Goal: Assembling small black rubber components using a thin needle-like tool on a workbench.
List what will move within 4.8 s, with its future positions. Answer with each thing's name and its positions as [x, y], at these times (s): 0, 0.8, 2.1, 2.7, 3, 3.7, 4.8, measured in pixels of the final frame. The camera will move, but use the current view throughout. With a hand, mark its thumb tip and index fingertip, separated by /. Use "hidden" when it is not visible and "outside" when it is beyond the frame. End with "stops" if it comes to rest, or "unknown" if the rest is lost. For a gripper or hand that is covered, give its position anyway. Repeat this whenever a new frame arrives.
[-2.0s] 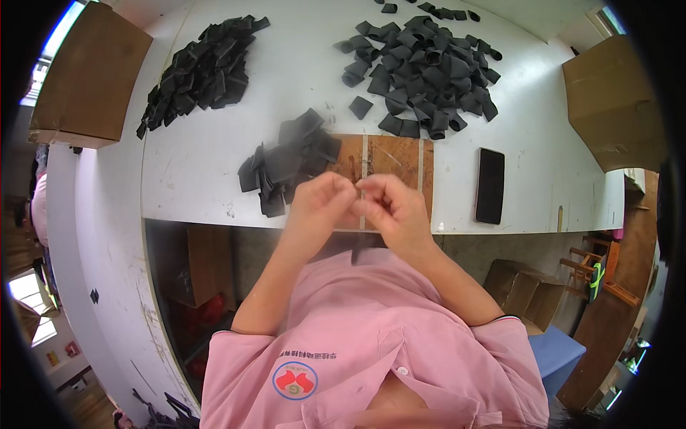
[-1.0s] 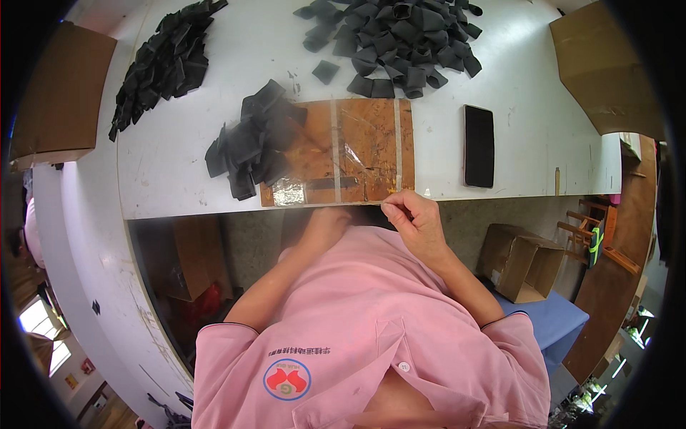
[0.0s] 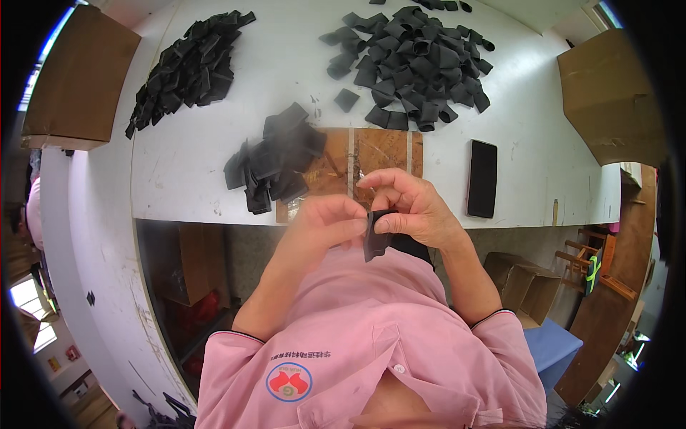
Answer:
thin metal needle tool: [361, 176] [361, 185] hidden hidden hidden hidden [372, 137]
black rubber sleeve: [376, 234] [350, 193] [331, 167] [341, 161] [306, 156] [317, 164] hidden
left hand: [361, 222]/[363, 222] [343, 210]/[342, 205] [305, 166]/[313, 148] [337, 164]/[332, 139] [269, 154]/[276, 156] [312, 174]/[311, 148] [304, 121]/[299, 117]
right hand: [376, 231]/[364, 185] [379, 188]/[393, 168] [338, 139]/[344, 167] [345, 159]/[355, 139] [328, 176]/[339, 152] [337, 180]/[344, 156] [395, 124]/[386, 136]

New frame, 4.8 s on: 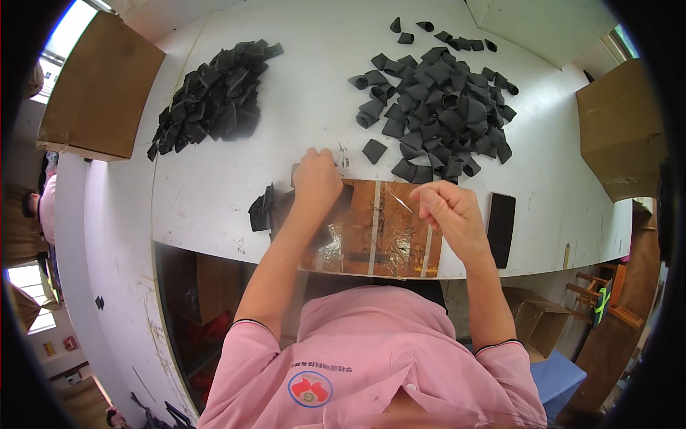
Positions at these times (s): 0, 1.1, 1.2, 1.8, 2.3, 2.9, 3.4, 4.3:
thin metal needle tool: [401, 201] [386, 239] [386, 239] [394, 259] [398, 252] hidden hidden hidden
black rubber sleeve: hidden [376, 264] [375, 266] [355, 234] [363, 243] [343, 235] [350, 236] [365, 233]
left hand: [331, 168]/[326, 163] [366, 265]/[359, 256] [367, 270]/[362, 260] [332, 238]/[341, 212] [354, 235]/[354, 220] [319, 237]/[319, 228] [350, 238]/[345, 225] [356, 233]/[357, 225]
right hand: [424, 190]/[414, 199] [388, 255]/[390, 248] [387, 259]/[389, 254] [368, 214]/[369, 234] [357, 265]/[379, 222] [366, 238]/[372, 226] [373, 240]/[378, 229] [368, 238]/[377, 233]

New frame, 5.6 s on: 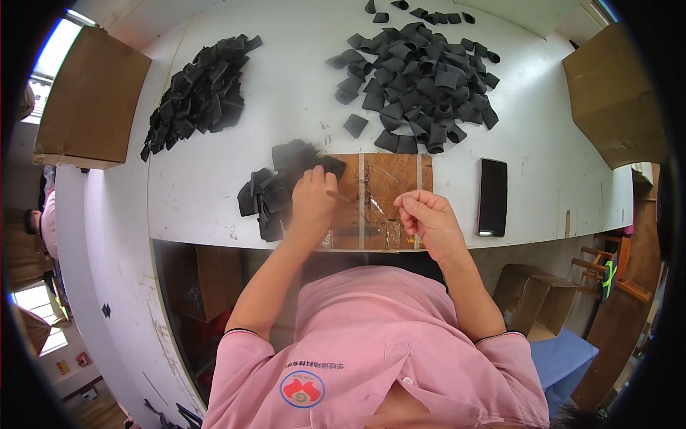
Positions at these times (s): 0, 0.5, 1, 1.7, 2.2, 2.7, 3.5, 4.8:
thin metal needle tool: [378, 206] [375, 203] hidden hidden [374, 221] hidden hidden [380, 172]
black rubber sleeve: [331, 166] [332, 165] [347, 215] [347, 220] [339, 199] [340, 198] [323, 192] hidden
left hand: [326, 189]/[326, 183] [330, 191]/[331, 186] [346, 221]/[346, 222] [332, 221]/[329, 210] [313, 200]/[324, 182] [325, 192]/[313, 163] [313, 194]/[315, 187] [324, 198]/[316, 187]
right hand: [407, 197]/[399, 205] [386, 210]/[380, 217] [352, 225]/[358, 216] [359, 208]/[358, 221] [341, 174]/[350, 198] [342, 183]/[349, 182] [351, 199]/[353, 191] [392, 155]/[382, 173]

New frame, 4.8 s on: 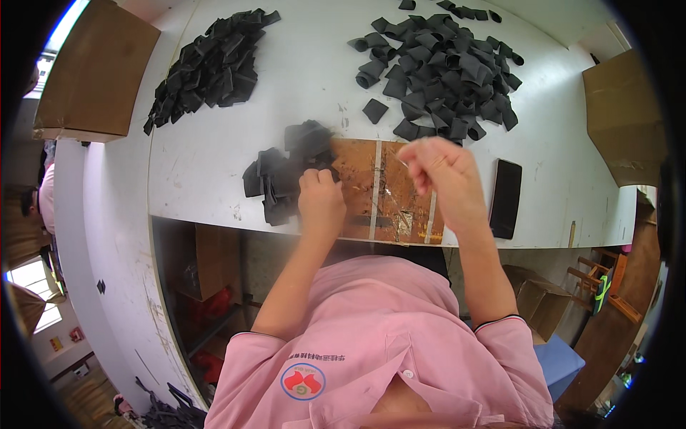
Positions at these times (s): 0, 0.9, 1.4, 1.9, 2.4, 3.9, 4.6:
thin metal needle tool: [405, 163] hidden hidden hidden hidden hidden [399, 198]
black rubber sleeve: [330, 175] [372, 232] [370, 249] [366, 209] [359, 210] [342, 191] hidden
left hand: [336, 183]/[330, 171] [359, 212]/[363, 214] [358, 221]/[364, 228] [361, 216]/[360, 215] [347, 219]/[343, 203] [309, 191]/[319, 189] [329, 146]/[321, 136]
right hand: [420, 147]/[406, 164] [386, 219]/[377, 206] [383, 233]/[364, 206] [367, 216]/[376, 210] [369, 203]/[369, 203] [371, 197]/[381, 194] [412, 162]/[398, 172]

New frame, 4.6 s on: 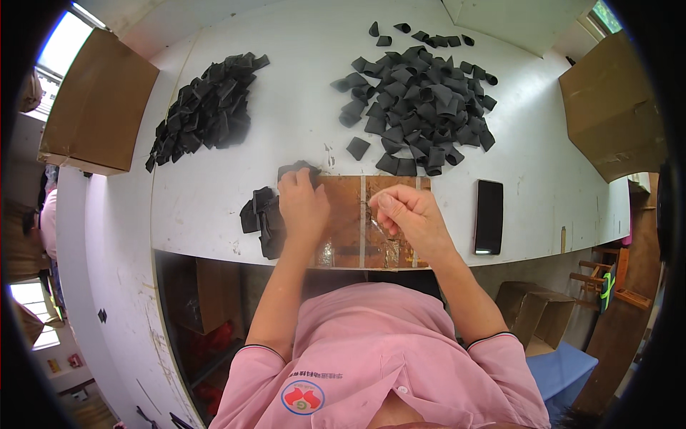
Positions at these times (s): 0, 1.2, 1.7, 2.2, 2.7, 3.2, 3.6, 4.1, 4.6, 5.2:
black rubber sleeve: [308, 175] [348, 236] [348, 237] [342, 245] [344, 219] [319, 215] [327, 220] hidden hidden hidden
black rubber sleeve: hidden hidden hidden hidden hidden hidden hidden hidden [309, 190] [327, 239]
left hand: [315, 185]/[308, 176] [341, 246]/[340, 245] [341, 237]/[338, 233] [329, 242]/[324, 227] [321, 218]/[315, 193] [288, 216]/[297, 213] [308, 219]/[310, 207] [308, 179]/[297, 170] [297, 196]/[296, 194] [312, 245]/[315, 244]
right hand: [386, 193]/[375, 204] [361, 253]/[372, 256] [360, 241]/[359, 234] [356, 235]/[356, 249] [346, 202]/[350, 211] [343, 228]/[347, 211] [357, 230]/[359, 224] [407, 150]/[383, 165] [371, 230]/[365, 239] [347, 249]/[340, 241]

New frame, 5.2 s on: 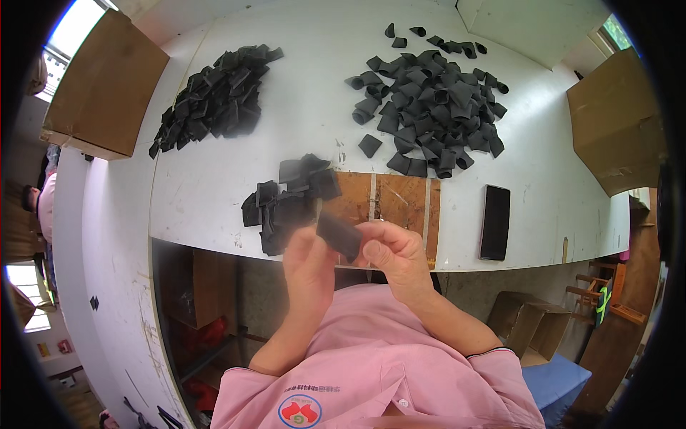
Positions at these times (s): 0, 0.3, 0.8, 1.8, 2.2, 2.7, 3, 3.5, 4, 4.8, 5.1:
black rubber sleeve: [339, 234] [354, 246] [377, 266] [385, 258] [380, 261] [379, 261] [382, 265] [378, 266] [376, 265] [380, 268] [383, 271]
left hand: [322, 239]/[326, 238] [319, 232]/[330, 225] [358, 243]/[365, 246] [360, 245]/[366, 242] [366, 255]/[367, 250] [363, 263]/[360, 251] [360, 265]/[361, 255] [361, 265]/[363, 257] [356, 263]/[358, 256] [368, 262]/[369, 253] [366, 263]/[369, 256]
right hand: [361, 244]/[353, 237] [367, 242]/[361, 236] [384, 252]/[370, 220] [384, 232]/[380, 238] [380, 237]/[377, 245] [374, 242]/[375, 247] [379, 243]/[376, 247] [376, 243]/[375, 250] [369, 246]/[371, 250] [381, 237]/[377, 246] [379, 241]/[381, 254]

